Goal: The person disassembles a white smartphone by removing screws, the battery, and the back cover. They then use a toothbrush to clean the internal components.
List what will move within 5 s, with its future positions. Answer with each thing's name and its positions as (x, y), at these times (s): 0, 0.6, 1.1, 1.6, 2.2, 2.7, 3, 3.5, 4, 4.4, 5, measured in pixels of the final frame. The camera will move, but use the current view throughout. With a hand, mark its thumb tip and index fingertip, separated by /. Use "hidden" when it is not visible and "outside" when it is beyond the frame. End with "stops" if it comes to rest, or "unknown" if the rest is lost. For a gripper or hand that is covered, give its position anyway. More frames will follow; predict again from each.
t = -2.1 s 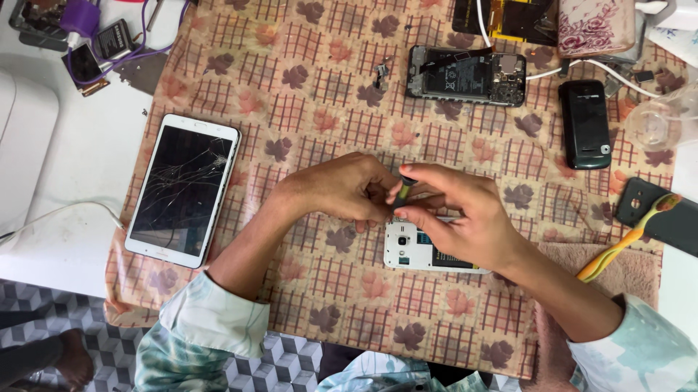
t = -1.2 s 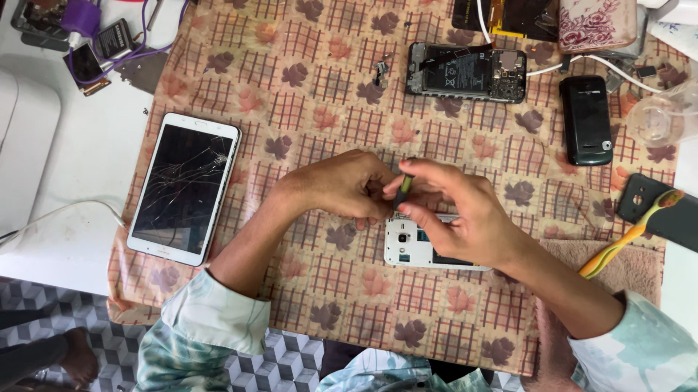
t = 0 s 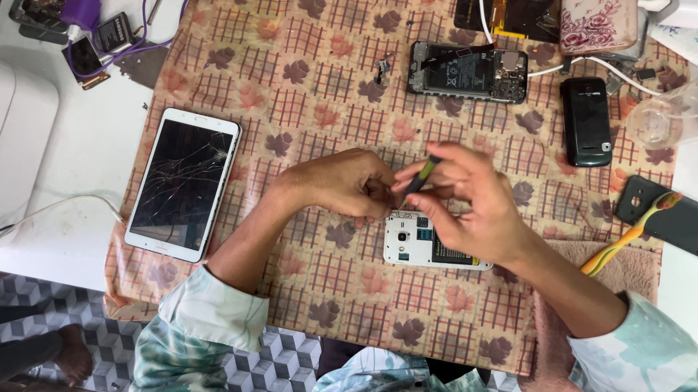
black and green screwdriver: (419, 180) (471, 128) (467, 133) (537, 98) (660, 99) (684, 124) (675, 125) (653, 146) (588, 120) (415, 224) (416, 227)
left hand: (384, 214)/(387, 210) (384, 217)/(395, 209) (384, 213)/(348, 191) (371, 219)/(344, 205) (360, 232)/(345, 233) (380, 155)/(344, 142) outside/(385, 373) outside/(412, 387) (440, 276)/(406, 267) (383, 221)/(380, 211) (389, 221)/(378, 216)
right hand: (414, 193)/(429, 143) (457, 141)/(495, 80) (455, 145)/(495, 79) (527, 101)/(587, 43) (692, 81)/(666, 94) (692, 101)/(652, 121) (687, 123)/(647, 143) (676, 128)/(646, 155) (556, 135)/(558, 130) (405, 238)/(416, 215) (408, 245)/(413, 219)

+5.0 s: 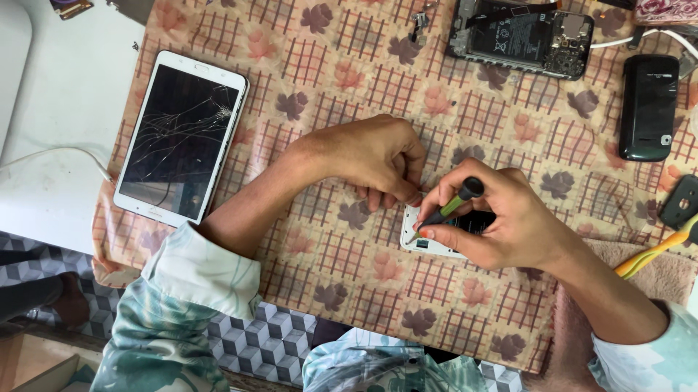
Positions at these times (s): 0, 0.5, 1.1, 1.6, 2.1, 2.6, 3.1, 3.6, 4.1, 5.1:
black and green screwdriver: (445, 212) (422, 231) (412, 233) (410, 234) (413, 239) (413, 225) (412, 235) (413, 224) (411, 232) (413, 224)
left hand: (413, 201)/(400, 193) (411, 198)/(398, 192) (416, 202)/(402, 194) (414, 199)/(403, 193) (415, 201)/(403, 193) (415, 205)/(405, 194) (414, 202)/(403, 194) (393, 224)/(393, 211) (392, 220)/(391, 209) (397, 220)/(396, 208)
right hand: (433, 231)/(443, 203) (416, 250)/(433, 207) (415, 240)/(415, 216) (405, 259)/(402, 224) (411, 253)/(401, 223) (405, 247)/(400, 201) (413, 251)/(403, 218) (409, 244)/(404, 205) (410, 255)/(404, 221) (405, 252)/(407, 201)

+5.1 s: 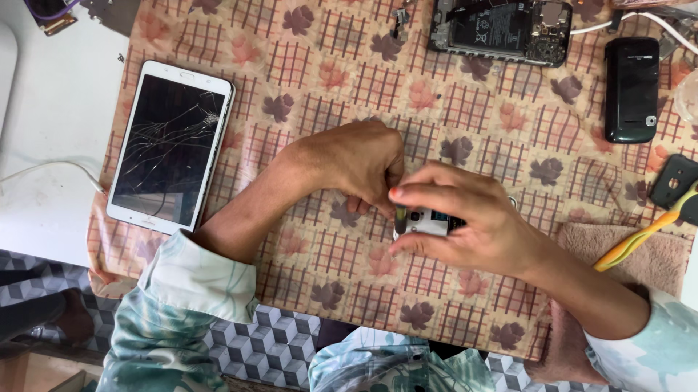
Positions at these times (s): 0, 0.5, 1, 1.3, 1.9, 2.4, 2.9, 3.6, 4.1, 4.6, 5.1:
left hand: (387, 215)/(385, 204) (388, 215)/(382, 203) (386, 214)/(380, 205) (385, 217)/(380, 206) (386, 217)/(379, 204) (376, 235)/(386, 229) (376, 227)/(387, 225) stops
right hand: (395, 246)/(392, 196) (400, 242)/(397, 192) (407, 242)/(395, 200) (403, 241)/(390, 198) (396, 251)/(383, 218) (404, 246)/(390, 218) (408, 241)/(394, 208) (408, 240)/(393, 204) (407, 242)/(392, 206) (404, 240)/(391, 203) (407, 239)/(394, 198)

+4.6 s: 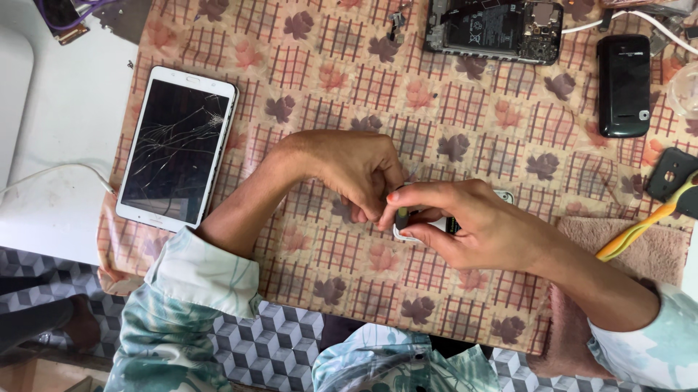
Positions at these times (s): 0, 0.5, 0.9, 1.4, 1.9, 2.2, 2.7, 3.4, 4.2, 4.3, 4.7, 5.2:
black and green screwdriver: (401, 216) (406, 214) (404, 214) (405, 214) (485, 113) (494, 101) (494, 99) (533, 98) (596, 171) (596, 172) (580, 176) (581, 177)
left hand: (378, 223)/(384, 219) (376, 222)/(385, 218) (376, 222)/(384, 218) (377, 223)/(386, 219) (405, 186)/(400, 181) (422, 160)/(432, 138) (425, 164)/(426, 158) (421, 136)/(427, 136) (415, 175)/(408, 159) (408, 188)/(402, 165) stops
right hand: (403, 236)/(390, 197) (406, 234)/(393, 193) (406, 235)/(396, 194) (405, 234)/(394, 195) (470, 135)/(519, 56) (474, 123)/(543, 37) (475, 122)/(544, 37) (507, 132)/(606, 39) (555, 167)/(652, 134) (553, 170)/(641, 136) (541, 175)/(613, 141) (542, 179)/(617, 139)

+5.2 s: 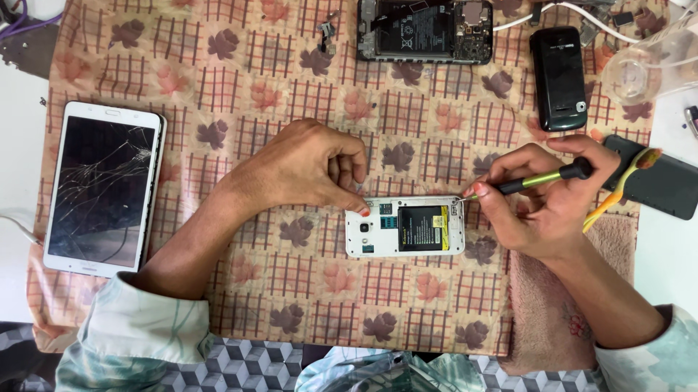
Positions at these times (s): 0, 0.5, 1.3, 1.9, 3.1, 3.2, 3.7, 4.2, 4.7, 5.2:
black and green screwdriver: (522, 183) (511, 175) (464, 190) (478, 175) (506, 173) (502, 178) (502, 171) stops
black and yellow phone battery: (423, 228) (423, 228) (423, 228) (423, 228) (423, 228) (423, 228) (421, 238) (419, 239) (353, 139) (310, 113)
left hand: (358, 210)/(350, 184) (370, 207)/(364, 183) (382, 188)/(381, 177) (374, 167)/(377, 154) (411, 273)/(398, 199) (411, 274)/(400, 200) (416, 279)/(396, 203) (421, 271)/(414, 207) (365, 155)/(340, 108) (316, 124)/(283, 103)
right hand: (488, 187)/(549, 144) (498, 176)/(551, 155) (466, 199)/(476, 185) (483, 178)/(503, 159) (476, 178)/(560, 124) (469, 188)/(540, 140) (470, 179)/(533, 130) (476, 177)/(539, 125) (474, 169)/(538, 124) (475, 173)/(532, 129)

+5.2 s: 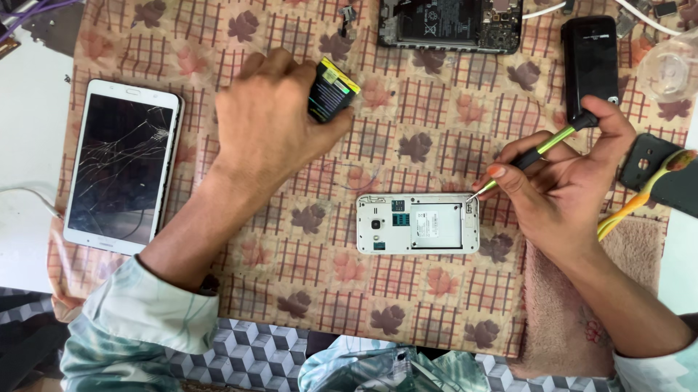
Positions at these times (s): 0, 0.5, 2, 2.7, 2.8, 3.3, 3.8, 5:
black and green screwdriver: (532, 156) (535, 157) (495, 205) (574, 168) (559, 168) (546, 183) (576, 169) (511, 185)
white smartphone with open back: (418, 223) (418, 223) (425, 225) (423, 225) (425, 223) (423, 224) (437, 231) (438, 213)
left hand: (336, 104)/(303, 80) (424, 248)/(411, 173) (426, 270)/(412, 194) (426, 267)/(414, 190) (427, 266)/(416, 190) (420, 257)/(420, 188) (430, 253)/(437, 193) (391, 215)/(388, 191)
right hand: (503, 163)/(571, 117) (506, 160)/(579, 111) (465, 218)/(529, 177) (549, 165)/(633, 124) (538, 168)/(575, 131) (511, 191)/(540, 170) (554, 160)/(546, 158) (477, 205)/(482, 191)

